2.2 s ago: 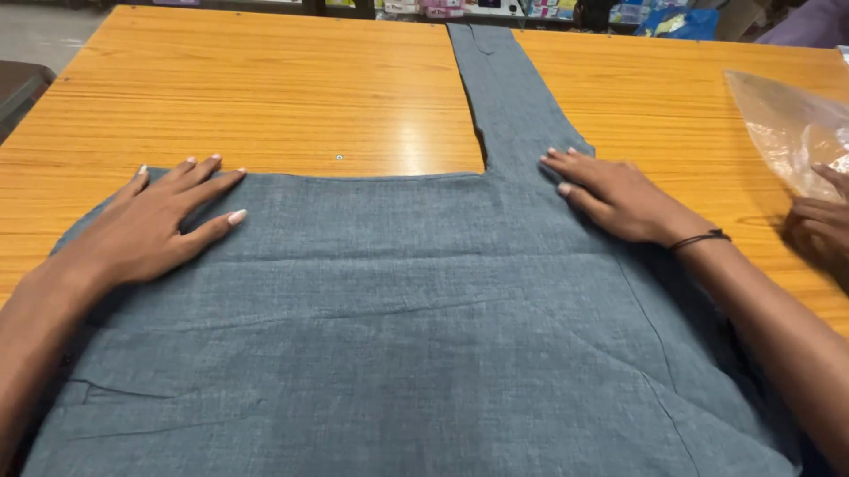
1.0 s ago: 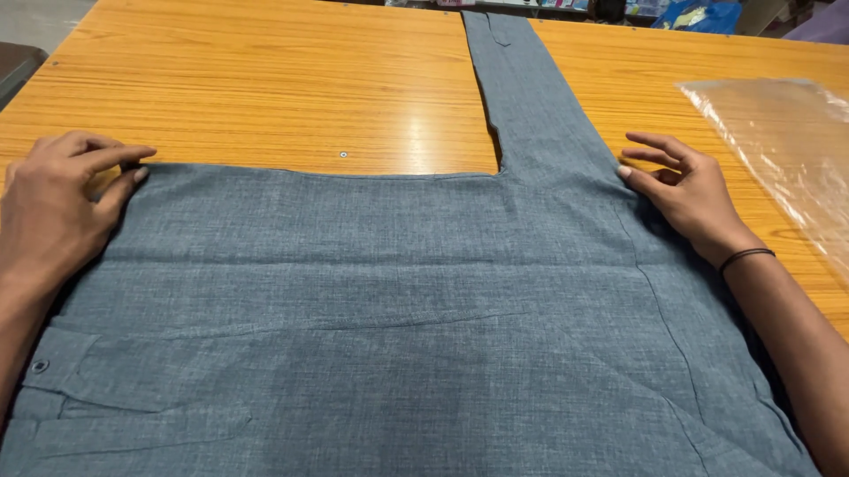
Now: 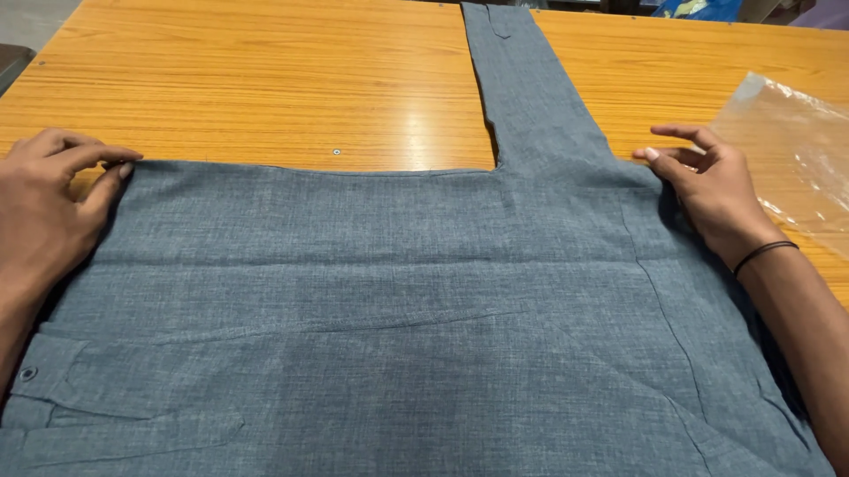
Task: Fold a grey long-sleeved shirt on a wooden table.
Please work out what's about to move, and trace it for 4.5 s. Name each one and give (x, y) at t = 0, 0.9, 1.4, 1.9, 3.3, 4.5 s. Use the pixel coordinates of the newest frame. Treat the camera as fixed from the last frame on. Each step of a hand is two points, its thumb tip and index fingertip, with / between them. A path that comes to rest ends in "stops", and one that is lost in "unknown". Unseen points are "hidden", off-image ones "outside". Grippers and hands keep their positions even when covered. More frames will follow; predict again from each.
grey long-sleeved shirt: (401, 315) (402, 315) (401, 315) (401, 315) (401, 273) (382, 304)
left hand: (126, 169)/(125, 164) (126, 169)/(126, 163) (124, 168)/(125, 161) (121, 163)/(126, 158) (135, 135)/(142, 135) outside
right hand: (649, 152)/(653, 130) (638, 166)/(629, 149) (632, 167)/(625, 145) (636, 167)/(626, 149) (604, 151)/(602, 122) (758, 173)/(745, 146)

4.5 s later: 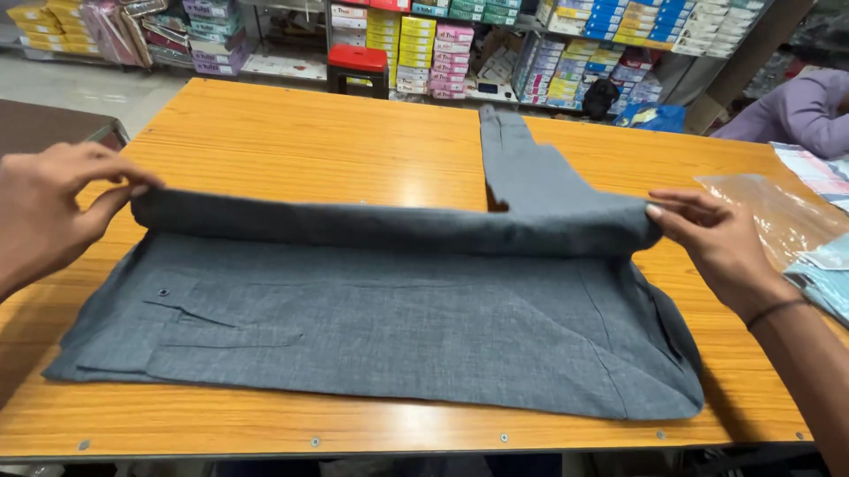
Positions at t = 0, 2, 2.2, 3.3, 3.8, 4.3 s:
grey long-sleeved shirt: (391, 291) (403, 339) (385, 353) (381, 353) (381, 351) (379, 333)
right hand: (657, 215)/(650, 198) (649, 348)/(650, 295) (601, 327)/(616, 273) (672, 408)/(682, 352) (656, 425)/(660, 383) (479, 313)/(471, 276)

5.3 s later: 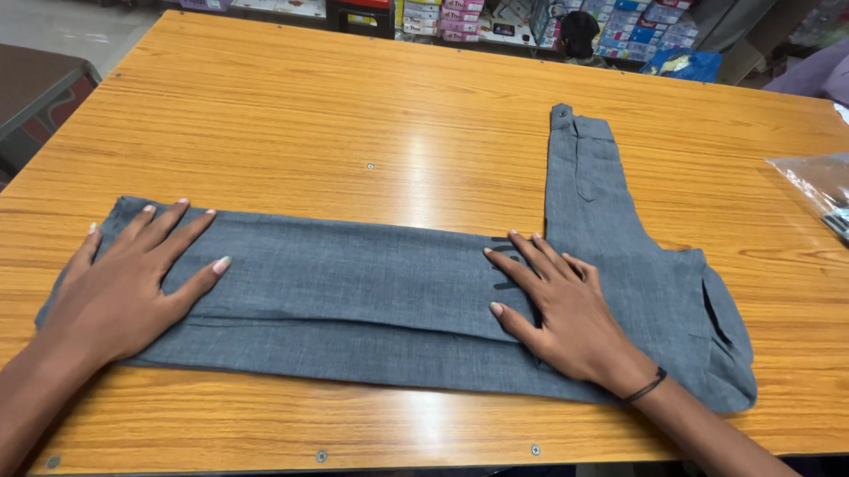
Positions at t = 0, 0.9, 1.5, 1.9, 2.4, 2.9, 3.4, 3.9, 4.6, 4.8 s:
left hand: (220, 275)/(198, 214) (221, 262)/(195, 215) (221, 265)/(197, 217) (220, 262)/(195, 214) (221, 259)/(198, 214) (197, 240)/(173, 206) (485, 322)/(488, 225) (306, 191)/(312, 165) (151, 217)/(156, 198) (100, 257)/(129, 225)
right hand: (500, 309)/(496, 252) (505, 306)/(504, 247) (602, 226)/(597, 193) (576, 197)/(596, 166) (587, 189)/(584, 167) (627, 164)/(621, 161) (682, 257)/(647, 215) (672, 288)/(680, 228) (622, 308)/(622, 274) (622, 287)/(617, 258)

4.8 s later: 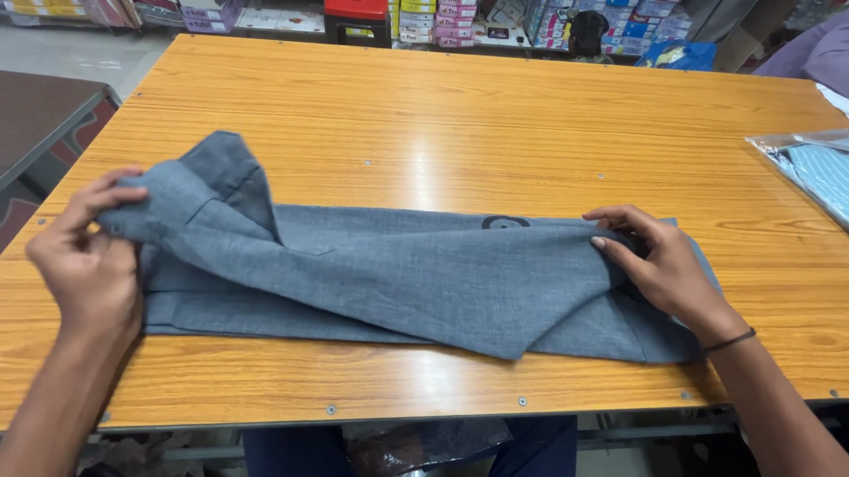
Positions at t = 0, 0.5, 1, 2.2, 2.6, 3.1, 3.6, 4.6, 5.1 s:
grey long-sleeved shirt: (401, 276) (405, 283) (405, 274) (410, 260) (414, 259) (417, 256) (416, 259) stops
left hand: (130, 231)/(153, 201) (119, 218)/(134, 225) (181, 225)/(158, 176) (182, 188)/(162, 164) (175, 191)/(176, 185) (184, 191)/(175, 189) (184, 212)/(184, 197) (253, 251)/(248, 211) (251, 255)/(245, 215)
right hand: (593, 246)/(589, 222) (568, 253)/(567, 229) (577, 232)/(575, 221) (581, 202)/(582, 198) (583, 203)/(586, 202) (559, 220)/(561, 214) (545, 237)/(544, 223) (567, 265)/(558, 228) (549, 313)/(535, 290)

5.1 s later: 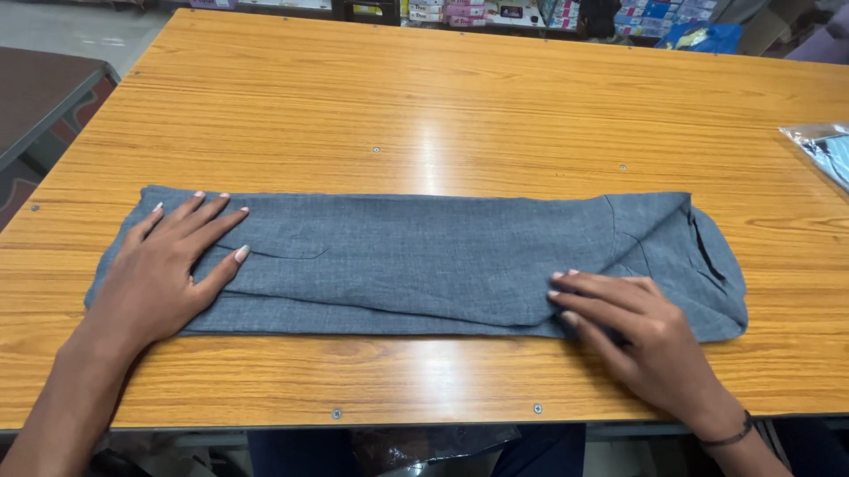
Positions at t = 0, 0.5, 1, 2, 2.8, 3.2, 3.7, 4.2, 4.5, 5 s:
grey long-sleeved shirt: (417, 265) (418, 266) (473, 236) (481, 179) (477, 188) stops
left hand: (244, 256)/(238, 213) (237, 269)/(231, 216) (414, 452)/(412, 363) (427, 284)/(439, 245) (408, 262)/(418, 264) (428, 306)/(437, 298) (427, 361)/(432, 333) (422, 367)/(396, 357) (430, 335)/(427, 311) (428, 294)/(421, 272)
right hand: (568, 325)/(553, 299) (566, 315)/(538, 262) (498, 139)/(501, 116) (488, 241)/(465, 193) (509, 214)/(504, 204) (508, 216)/(505, 205) (507, 217)/(504, 207) (505, 216)/(503, 207) (500, 217)/(495, 191) (497, 227)/(484, 199)

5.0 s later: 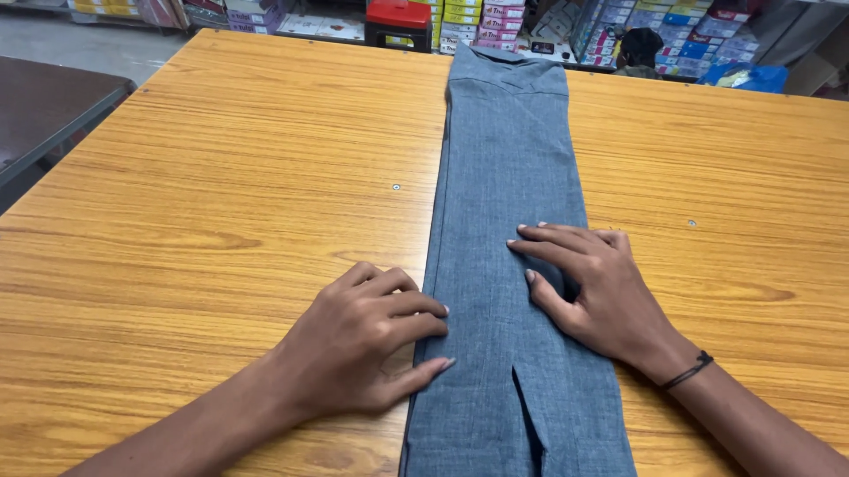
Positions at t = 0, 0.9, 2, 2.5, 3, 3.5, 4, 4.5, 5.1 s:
grey long-sleeved shirt: (508, 238) (493, 249) (523, 225) (561, 232) (453, 237) (432, 274) (422, 272) stops
left hand: (443, 363)/(436, 333) (423, 306)/(422, 294) (437, 349)/(454, 325) (432, 337)/(410, 314) (348, 240)/(310, 201) (324, 223)/(292, 214) (315, 232)/(278, 191) (313, 233)/(273, 191) (312, 234)/(273, 195)
right hand: (531, 283)/(517, 247) (518, 303)/(500, 273) (542, 268)/(525, 214) (567, 236)/(576, 198) (560, 248)/(548, 218) (572, 235)/(577, 237) (562, 254)/(557, 214) (610, 219)/(611, 213) (632, 218)/(639, 209)

